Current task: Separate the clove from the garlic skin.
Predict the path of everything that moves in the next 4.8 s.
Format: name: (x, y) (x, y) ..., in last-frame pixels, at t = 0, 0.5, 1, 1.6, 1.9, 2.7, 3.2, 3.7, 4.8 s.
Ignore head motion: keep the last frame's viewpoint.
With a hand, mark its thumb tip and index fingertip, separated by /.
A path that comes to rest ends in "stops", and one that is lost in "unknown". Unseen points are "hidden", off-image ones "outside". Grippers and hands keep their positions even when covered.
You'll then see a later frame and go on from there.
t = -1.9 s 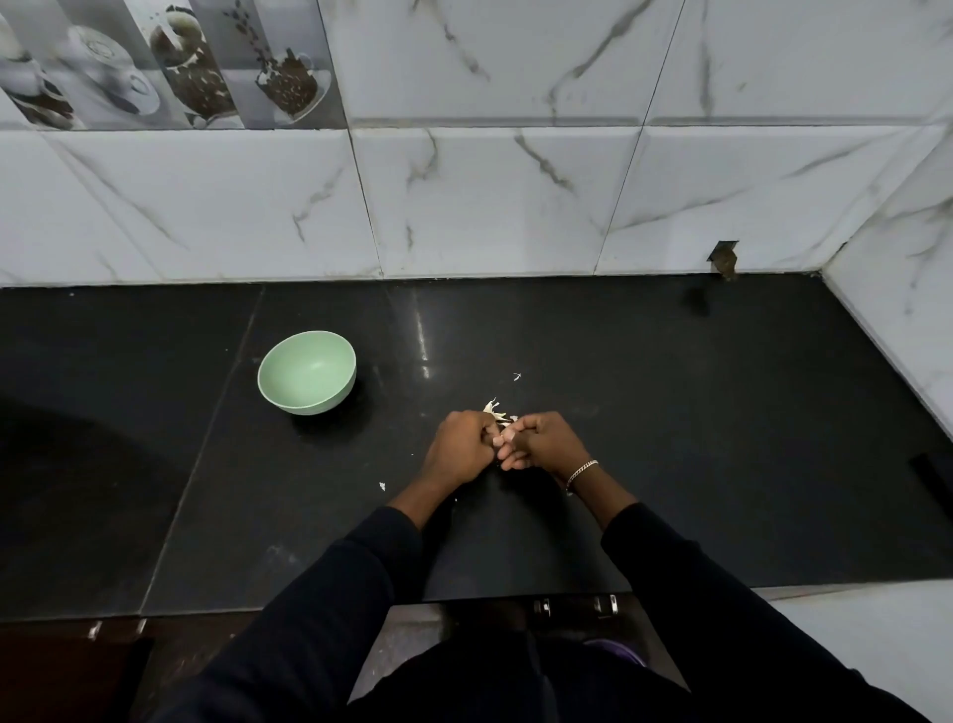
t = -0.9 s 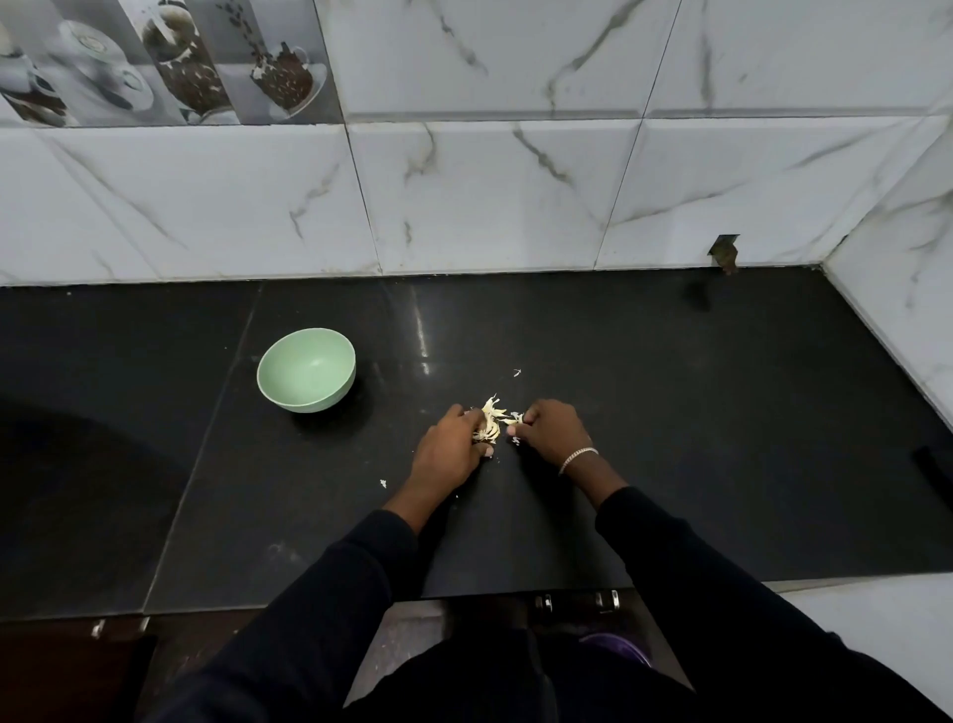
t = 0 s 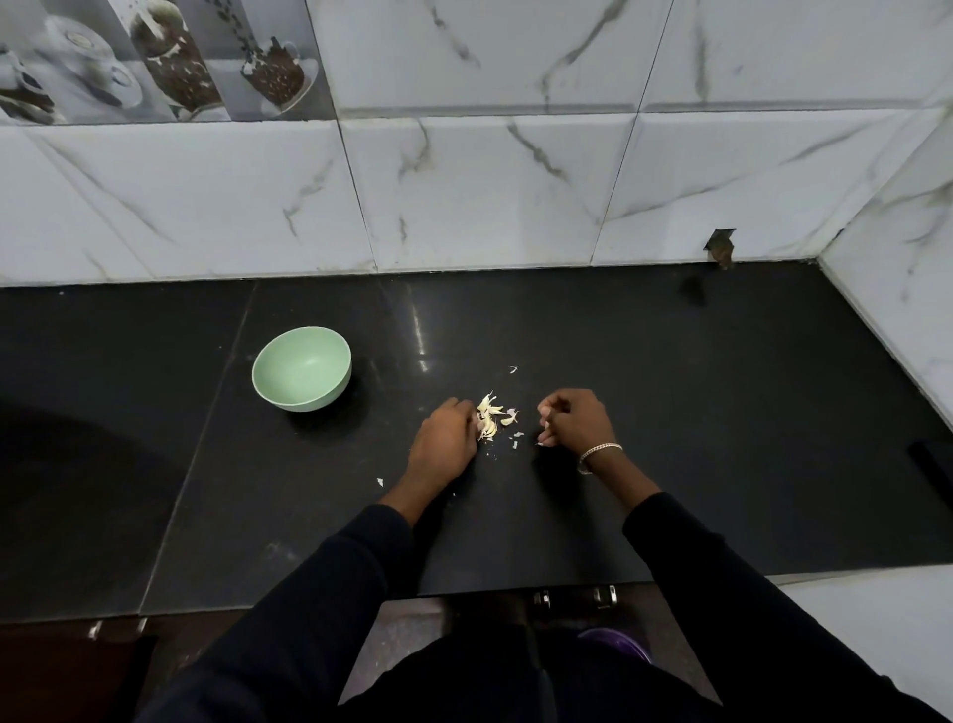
garlic clove: (545, 422) hidden hidden (596, 451) stops
pile of garlic cloves and skins: (491, 417) (491, 417) (491, 417) (491, 417) (491, 417) (491, 417) (472, 412) (493, 419) (480, 417)
left hand: (474, 420)/(469, 429) (494, 433)/(508, 433) (499, 437)/(491, 432) (510, 463)/(511, 453) (506, 460)/(513, 460) (536, 462)/(530, 442) (539, 495)/(520, 428) (503, 455)/(483, 415) (500, 429)/(505, 432)
right hand: (555, 412)/(547, 418) (598, 447)/(591, 452) (555, 440)/(550, 442) (532, 473)/(529, 467) (528, 470)/(532, 471) (599, 419)/(590, 427) (617, 424)/(610, 425) (556, 415)/(567, 422) (515, 437)/(519, 441)

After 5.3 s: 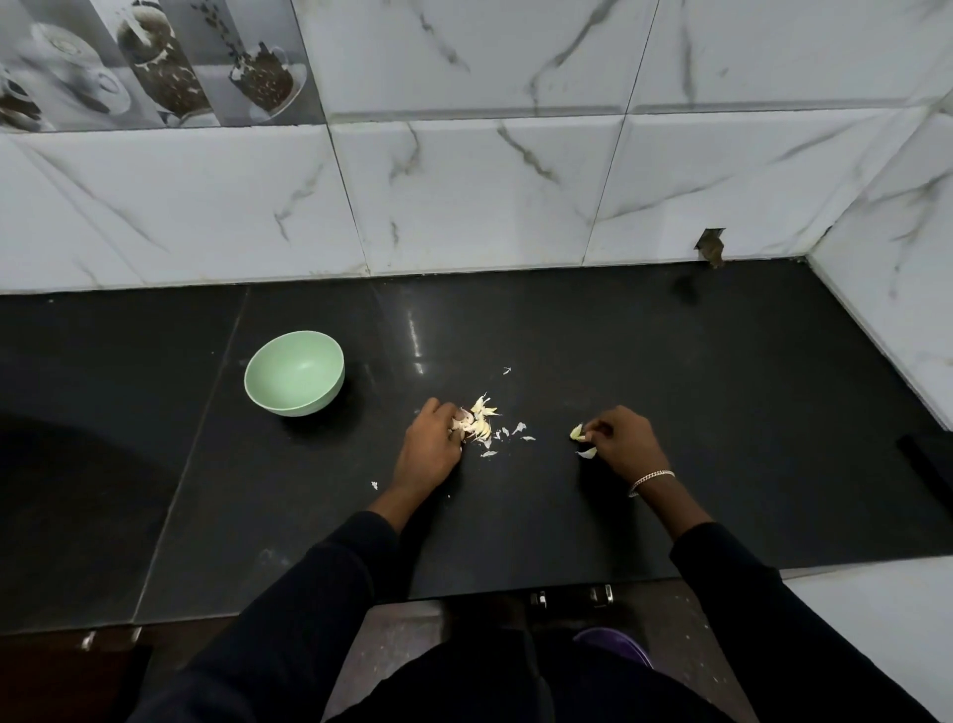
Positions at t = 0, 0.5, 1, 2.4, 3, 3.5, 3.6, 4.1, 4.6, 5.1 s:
left hand: (457, 434)/(460, 423) (478, 439)/(469, 434) (467, 435)/(463, 435) (435, 426)/(447, 431) (460, 453)/(456, 444) (455, 450)/(450, 444) (455, 449)/(448, 444) (454, 444)/(458, 450) (567, 436)/(580, 442) (536, 415)/(544, 420)
right hand: (592, 438)/(588, 438) (496, 434)/(484, 438) (495, 433)/(495, 429) (491, 435)/(493, 444) (488, 436)/(494, 441) (474, 434)/(489, 431) (478, 433)/(499, 436) (531, 433)/(531, 434) (610, 431)/(603, 438) (600, 413)/(591, 418)

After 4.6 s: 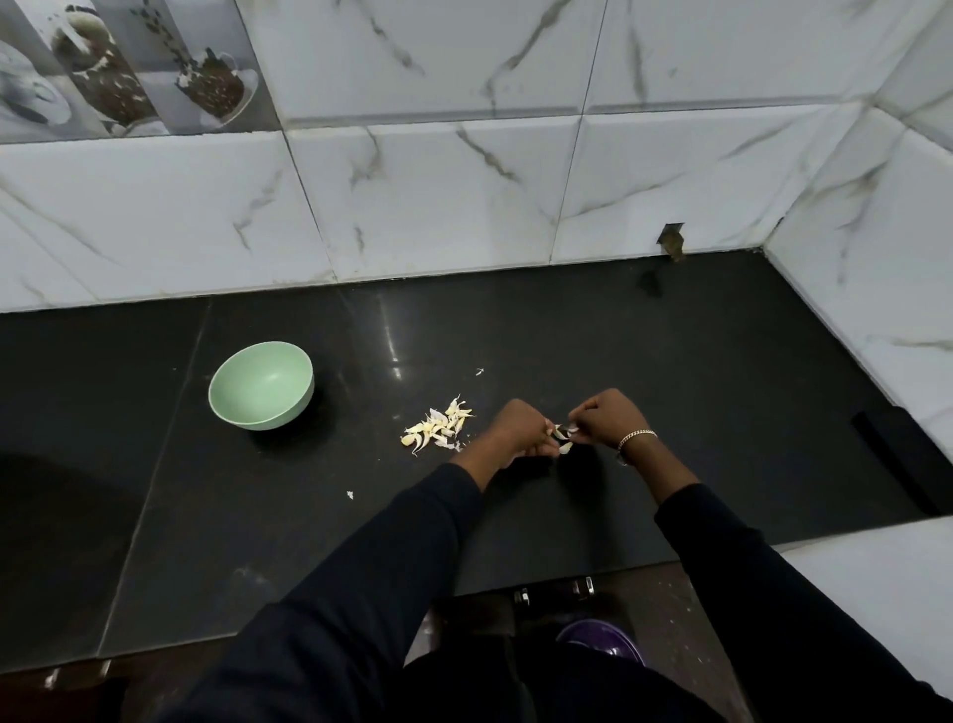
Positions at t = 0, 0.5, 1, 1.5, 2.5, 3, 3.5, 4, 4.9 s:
left hand: (541, 433)/(554, 438) (509, 414)/(517, 419) (431, 448)/(420, 426) (417, 434)/(423, 429) (419, 458)/(418, 443) (398, 455)/(405, 455) (400, 447)/(401, 438) (396, 436)/(401, 431) (422, 435)/(421, 428)
right hand: (583, 426)/(576, 433) (572, 409)/(563, 414) (477, 423)/(459, 421) (472, 430)/(474, 429) (458, 417)/(456, 427) (440, 439)/(424, 432) (439, 437)/(439, 426) (451, 420)/(444, 425) (466, 394)/(473, 411)

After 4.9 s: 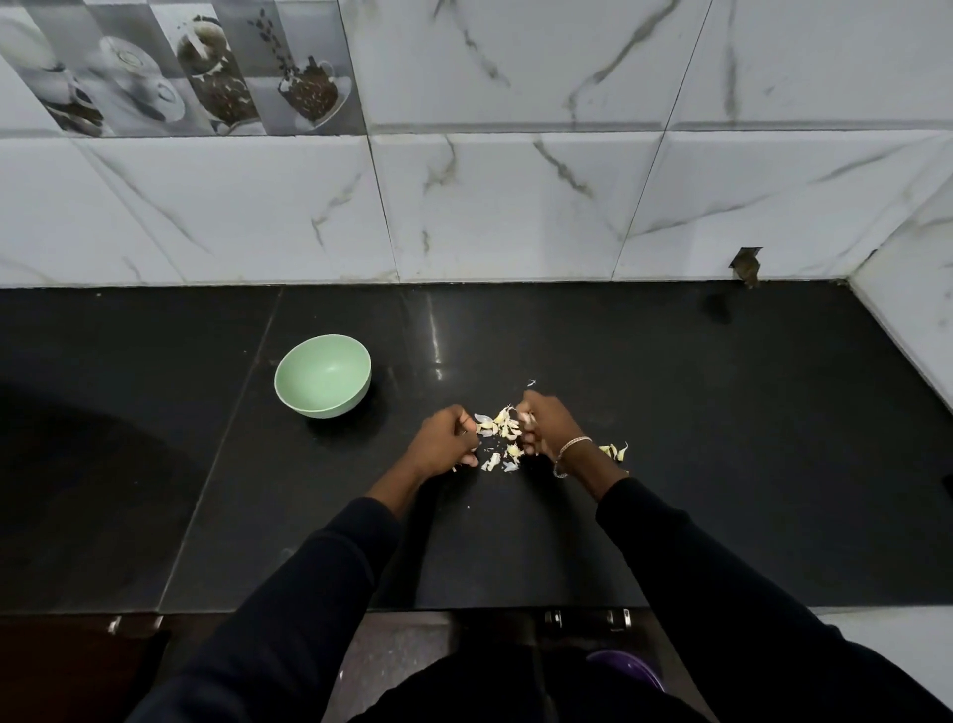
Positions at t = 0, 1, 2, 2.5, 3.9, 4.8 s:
left hand: (471, 440)/(470, 434) (492, 449)/(502, 426) (576, 448)/(578, 451) (583, 441)/(593, 451) (482, 463)/(481, 459) (489, 426)/(487, 423)
right hand: (519, 405)/(526, 423) (502, 448)/(509, 454) (630, 442)/(634, 465) (651, 453)/(637, 460) (512, 461)/(507, 455) (518, 431)/(520, 433)

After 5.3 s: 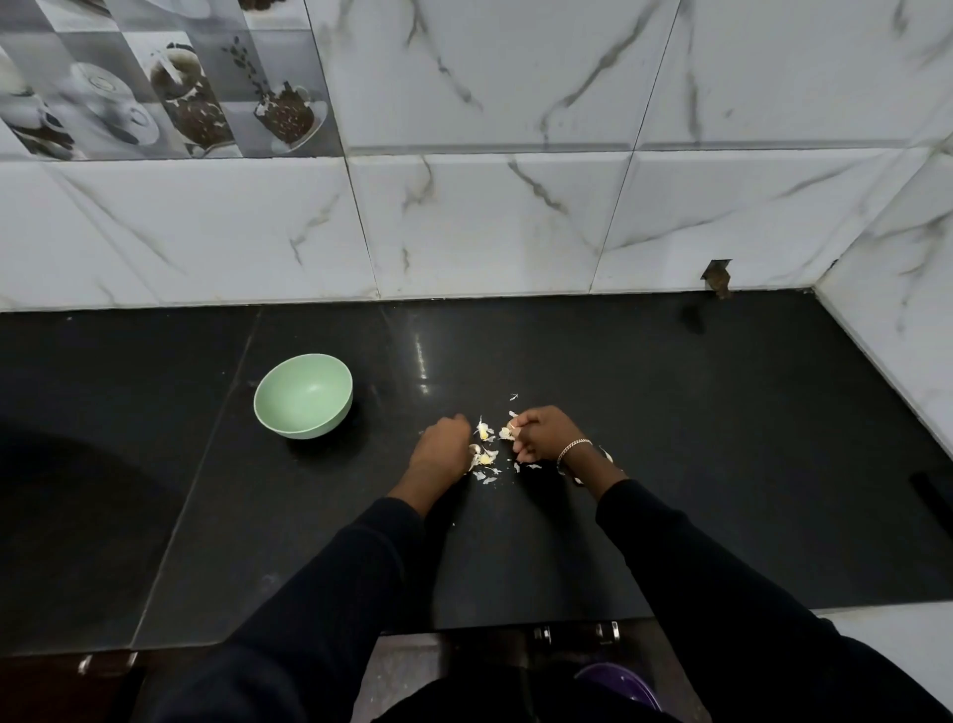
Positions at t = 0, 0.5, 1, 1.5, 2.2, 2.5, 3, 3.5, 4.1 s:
left hand: (468, 444)/(457, 435) (461, 445)/(457, 447) (458, 447)/(468, 437) (489, 432)/(488, 432) (563, 466)/(573, 461) (466, 432)/(478, 427) (437, 464)/(442, 457) (445, 454)/(437, 458) (443, 446)/(436, 453)
right hand: (517, 433)/(514, 434) (521, 439)/(514, 440) (521, 446)/(503, 411) (543, 432)/(528, 439) (623, 441)/(616, 453) (551, 435)/(542, 438) (518, 429)/(511, 423) (512, 417)/(514, 422) (540, 409)/(524, 416)

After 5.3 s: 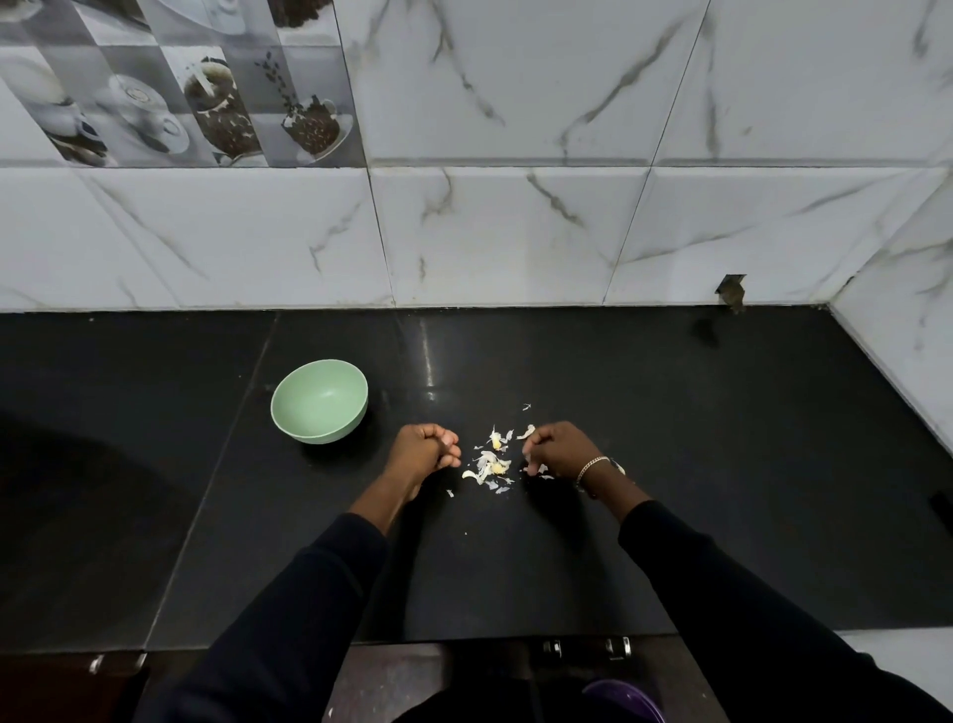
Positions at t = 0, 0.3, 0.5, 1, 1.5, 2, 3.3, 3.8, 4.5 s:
left hand: (449, 443)/(455, 446) (448, 451)/(455, 451) (442, 455)/(451, 455) (457, 456)/(463, 458) (551, 461)/(559, 464) (589, 477)/(606, 478) (435, 443)/(446, 435) (474, 475)/(470, 464) (471, 456)/(463, 455)
right hand: (539, 460)/(528, 459) (529, 455)/(511, 447) (533, 460)/(517, 450) (523, 459)/(513, 461) (602, 451)/(598, 456) (644, 455)/(640, 465) (497, 468)/(506, 452) (507, 475)/(509, 462) (537, 453)/(543, 471)

